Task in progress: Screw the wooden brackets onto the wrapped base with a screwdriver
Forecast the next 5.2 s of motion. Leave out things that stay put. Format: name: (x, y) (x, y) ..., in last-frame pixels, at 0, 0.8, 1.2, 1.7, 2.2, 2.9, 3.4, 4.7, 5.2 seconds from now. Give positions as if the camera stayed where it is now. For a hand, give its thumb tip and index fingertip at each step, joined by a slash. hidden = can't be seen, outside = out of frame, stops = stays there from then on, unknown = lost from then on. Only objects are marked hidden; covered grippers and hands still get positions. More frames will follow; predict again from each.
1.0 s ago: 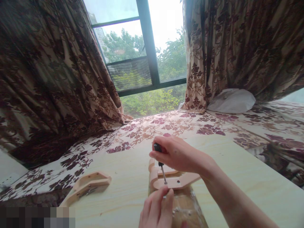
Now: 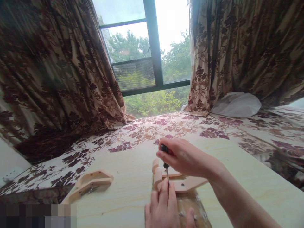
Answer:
right hand: (159, 153)/(164, 156) (162, 159)/(164, 159) (162, 158)/(161, 158) (166, 159)/(163, 159) (161, 162)/(163, 163) (158, 158)/(166, 158) (159, 157)/(165, 155) (157, 155)/(164, 156) (159, 153)/(164, 154)

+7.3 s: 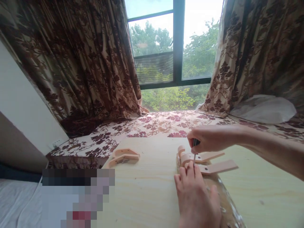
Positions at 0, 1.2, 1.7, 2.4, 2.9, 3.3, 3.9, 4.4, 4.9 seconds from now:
right hand: (195, 151)/(195, 152) (201, 146)/(194, 148) (204, 143)/(205, 147) (201, 145)/(198, 151) (203, 148)/(198, 153) (202, 154)/(193, 152) (200, 154)/(196, 153) stops

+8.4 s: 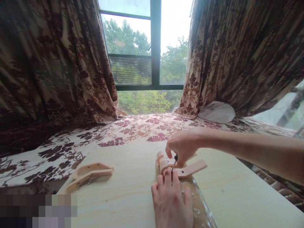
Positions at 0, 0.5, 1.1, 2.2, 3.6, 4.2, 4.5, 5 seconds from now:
black and red handled screwdriver: (176, 158) (173, 156) (173, 154) (173, 156) (172, 153) (174, 153) (178, 156) (173, 154)
right hand: (179, 166)/(173, 160) (175, 164)/(175, 160) (175, 161)/(176, 159) (177, 152)/(171, 157) (174, 160)/(173, 157) (177, 158)/(174, 157) (181, 159)/(172, 155) (179, 155)/(173, 158)

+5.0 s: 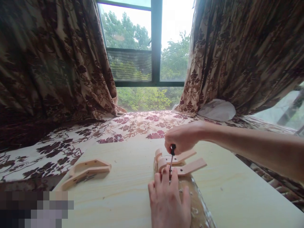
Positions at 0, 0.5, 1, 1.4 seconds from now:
right hand: (178, 153)/(172, 156) (181, 153)/(171, 155) (169, 158)/(170, 151) (175, 152)/(171, 154)

